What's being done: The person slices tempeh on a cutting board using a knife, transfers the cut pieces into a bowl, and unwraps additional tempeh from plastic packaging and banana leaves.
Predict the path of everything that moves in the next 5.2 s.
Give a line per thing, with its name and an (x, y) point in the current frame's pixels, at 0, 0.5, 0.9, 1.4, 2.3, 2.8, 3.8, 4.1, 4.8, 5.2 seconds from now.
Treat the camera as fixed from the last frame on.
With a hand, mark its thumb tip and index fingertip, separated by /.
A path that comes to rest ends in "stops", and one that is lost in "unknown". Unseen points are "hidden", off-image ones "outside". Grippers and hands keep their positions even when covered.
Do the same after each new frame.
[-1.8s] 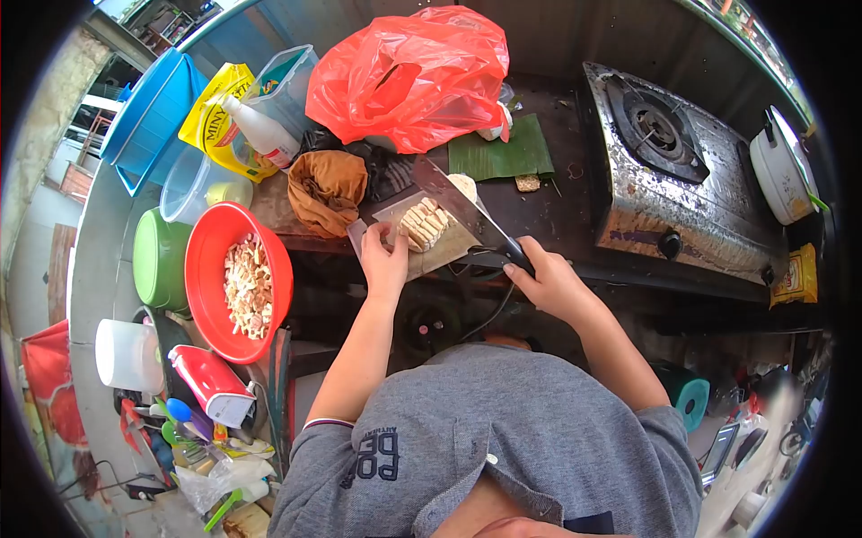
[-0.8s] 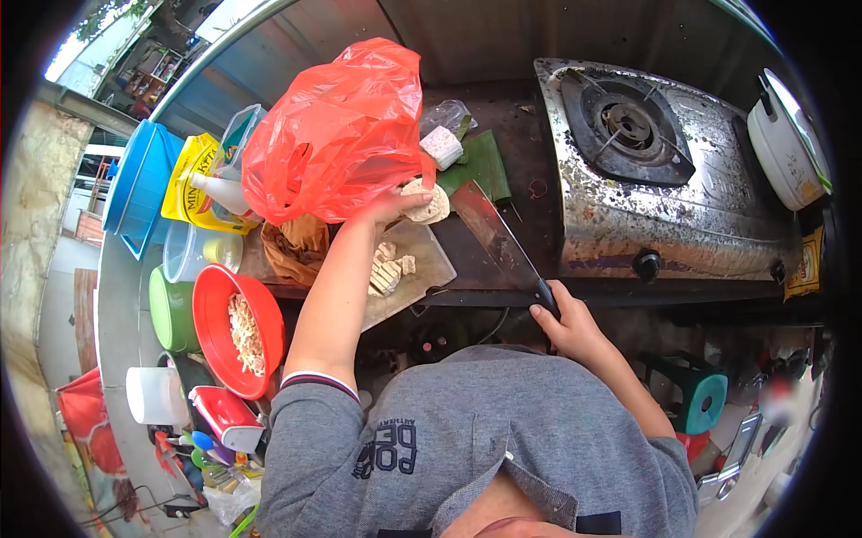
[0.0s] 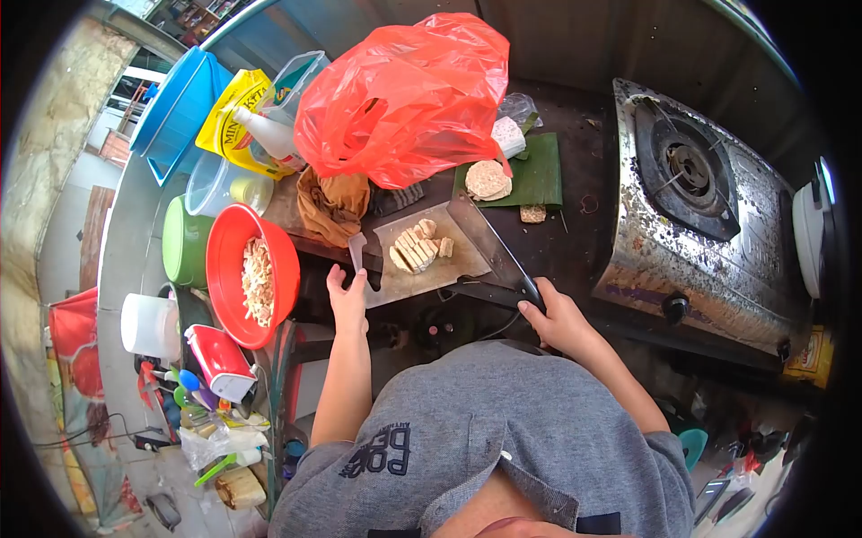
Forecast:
cleaver with black handle: (493, 247) (465, 256) (391, 266) (218, 272) (461, 267) (549, 243) (561, 245) (536, 253) (535, 255) (500, 267)
translucent plastic cutting board: (422, 253) (436, 266) (393, 271) (215, 302) (407, 271) (470, 241) (481, 246) stops
bunch of cut tempeh strips: (419, 247) (425, 259) (364, 270) (196, 303) hidden hidden hidden hidden hidden hidden
stack of round tempeh slices: (488, 180) (488, 180) (488, 180) (488, 180) (488, 180) (488, 180) (485, 211) (482, 236) (468, 242) (467, 238)
left hand: (360, 269)/(335, 264) (384, 309)/(398, 270) (335, 328)/(343, 284) (203, 346)/(195, 317) (346, 299)/(369, 264) (401, 206)/(391, 186) (489, 228)/(480, 201) (481, 252)/(482, 219) (467, 239)/(455, 225) (461, 242)/(451, 219)
right hand: (521, 305)/(528, 293) (492, 311)/(504, 297) (432, 321)/(441, 297) (256, 300)/(265, 282) (498, 336)/(504, 306) (562, 318)/(571, 294) (570, 318)/(579, 297) (548, 320)/(559, 302) (546, 320)/(560, 306) (508, 323)/(523, 318)

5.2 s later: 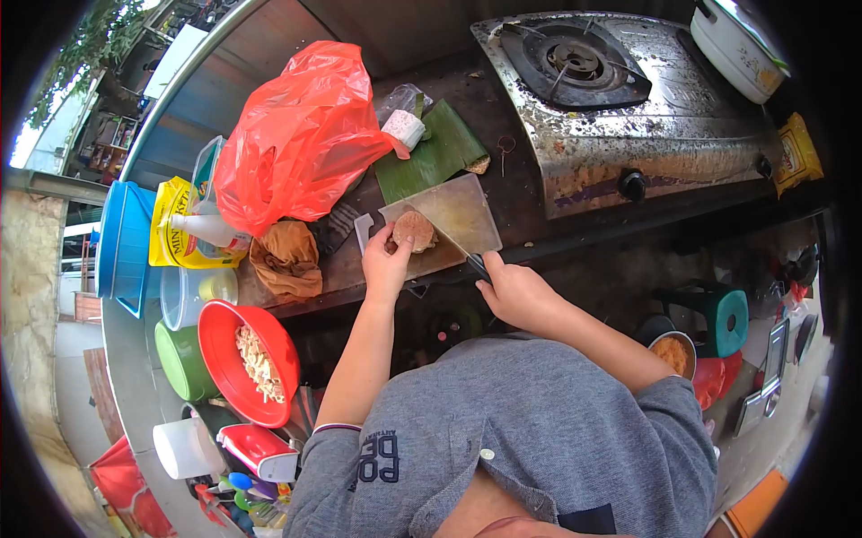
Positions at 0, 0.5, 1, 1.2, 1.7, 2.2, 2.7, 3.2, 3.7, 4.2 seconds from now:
cleaver with black handle: (448, 238) (428, 250) (423, 247) (423, 243) (482, 240) (491, 234) (469, 236) (454, 240) (459, 237) (446, 241)
left hand: (409, 237)/(392, 223) (404, 226)/(394, 224) (406, 228)/(396, 226) (406, 230)/(394, 226) (397, 254)/(422, 206) (433, 254)/(415, 221) (439, 252)/(410, 220) (434, 252)/(423, 225) stops
right hand: (482, 284)/(494, 272) (468, 299)/(480, 283) (462, 292)/(474, 281) (457, 283)/(469, 272) (529, 303)/(541, 287) (529, 295)/(541, 280) (516, 288)/(529, 274) (500, 290)/(515, 277) (501, 284)/(513, 271) (493, 292)/(508, 281)

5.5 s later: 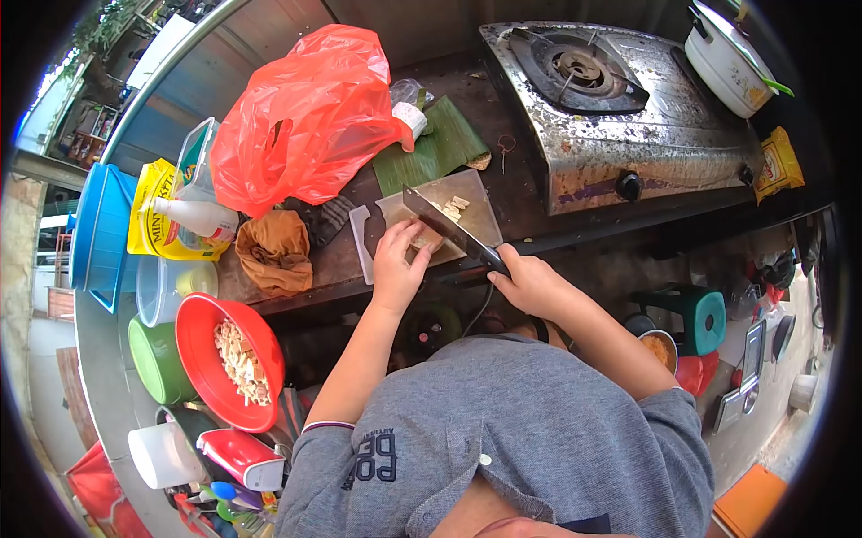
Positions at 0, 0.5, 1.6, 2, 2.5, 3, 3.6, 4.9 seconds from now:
cleaver with black handle: (451, 230) (440, 240) (436, 248) (438, 241) (434, 249) (444, 239) (469, 213) (481, 236)
translucent plastic cutting board: (426, 226) (426, 226) (426, 226) (426, 226) (426, 226) (426, 226) (425, 226) (424, 264)
stack of round tempeh slices: (432, 229) (432, 224) (432, 226) (431, 228) (431, 225) (434, 220) (433, 225) (432, 262)
left hand: (428, 246)/(420, 228) (423, 246)/(416, 232) (419, 247)/(415, 238) (410, 240)/(399, 234) (414, 236)/(406, 235) (410, 236)/(404, 233) (372, 253)/(352, 240) (404, 320)/(405, 276)
right hand: (493, 274)/(504, 262) (487, 290)/(500, 276) (480, 295)/(493, 284) (485, 291)/(499, 278) (481, 298)/(494, 284) (480, 284)/(491, 280) (520, 237)/(528, 220) (532, 269)/(540, 254)

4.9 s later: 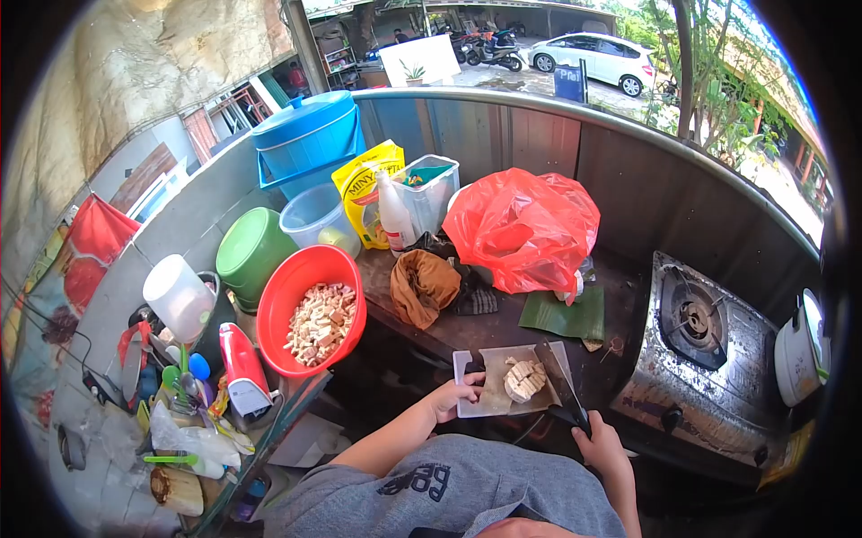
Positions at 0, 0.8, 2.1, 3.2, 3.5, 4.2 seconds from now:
cleaver with black handle: (563, 387) (431, 341) (460, 343) (607, 344) (625, 348) (615, 352)
translucent plastic cutting board: (512, 379) (374, 357) (392, 351) (514, 362) stops
stack of round tempeh slices: (524, 379) (368, 352) hidden hidden hidden hidden
white cylindrical tempeh block: (571, 286) (571, 286) (571, 286) (570, 284) (561, 286) (538, 348)
left hand: (471, 401)/(492, 377) (334, 396)/(353, 356) (340, 364)/(363, 339) (575, 308)/(578, 271) (569, 302)/(566, 261) (542, 364)/(545, 318)
right hand: (576, 430)/(588, 425) (461, 399)/(472, 386) (455, 418)/(468, 403) (597, 400)/(602, 389) (609, 399)/(609, 396) (600, 406)/(605, 394)

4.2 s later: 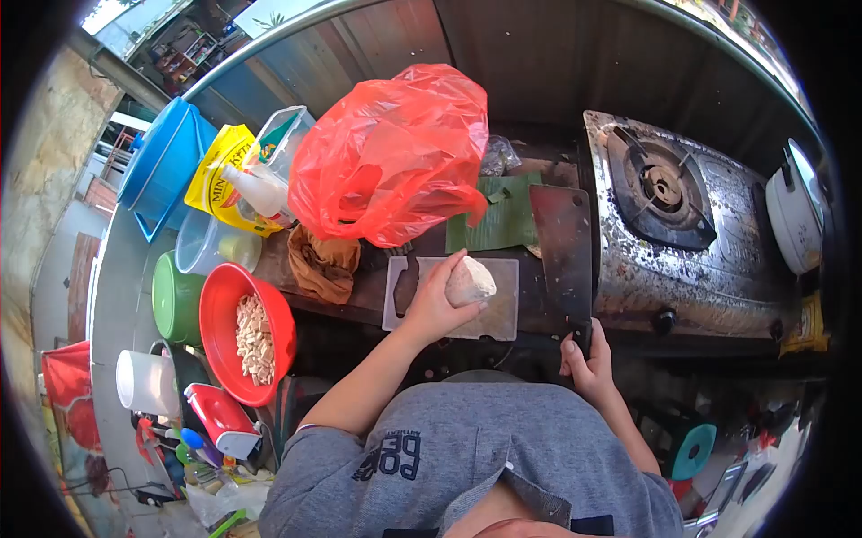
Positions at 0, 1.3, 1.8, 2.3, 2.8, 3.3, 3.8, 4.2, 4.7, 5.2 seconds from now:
cleaver with black handle: (567, 265) (473, 307) (473, 306) (487, 302) (471, 312) (476, 306) (470, 310) (467, 312) (474, 305) (464, 313)
white cylindrical tempeh block: (470, 282) (472, 292) (477, 290) (472, 295) (468, 296) (471, 297) (465, 301) stops
left hand: (479, 307)/(462, 250) (456, 312)/(455, 295) (464, 311)/(458, 292) (457, 310)/(454, 295) (456, 311)/(452, 298) (458, 309)/(449, 293) (451, 303)/(437, 290) stops
right hand: (566, 341)/(570, 321) (507, 369)/(519, 348) (503, 358)/(515, 349) (513, 355)/(525, 343) (505, 371)/(516, 351) (505, 356)/(516, 348) (506, 368)/(521, 358) (497, 365)/(508, 353) (507, 363)/(521, 352) (495, 366)/(508, 360)

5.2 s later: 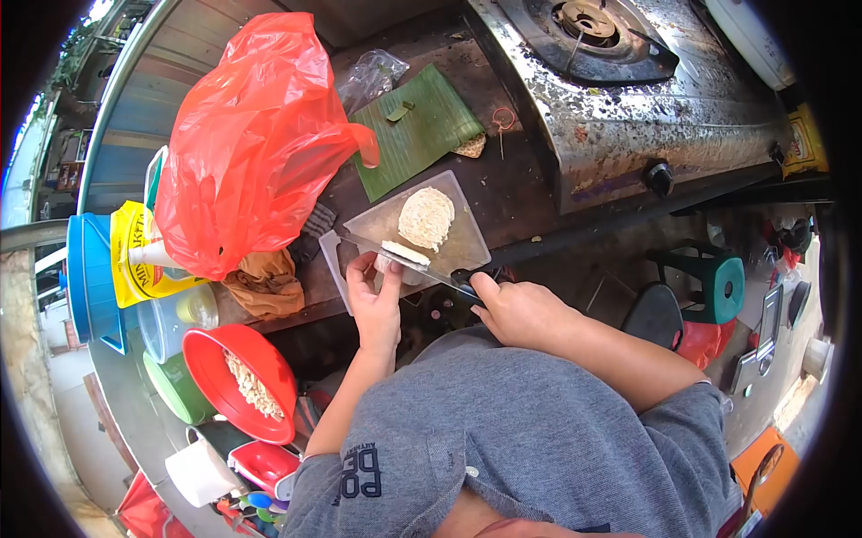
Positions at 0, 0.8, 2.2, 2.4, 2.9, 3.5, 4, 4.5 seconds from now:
cleaver with black handle: (415, 265) (408, 272) (408, 279) (406, 279) (404, 277) (411, 268) (410, 255) (486, 226)
white cylindrical tempeh block: (401, 262) (400, 266) (398, 267) (398, 267) (397, 266) (395, 265) (388, 266) (414, 244)
left hand: (397, 262)/(376, 253) (391, 267)/(375, 260) (387, 271)/(372, 261) (387, 271)/(371, 262) (383, 269)/(370, 263) (385, 274)/(368, 261) (366, 290)/(350, 269) (405, 277)/(402, 212)
right hand: (478, 309)/(491, 294) (483, 321)/(485, 291) (481, 326)/(485, 300) (479, 329)/(483, 302) (470, 319)/(483, 304) (470, 304)/(480, 286) (466, 298)/(475, 280) (541, 297)/(550, 279)

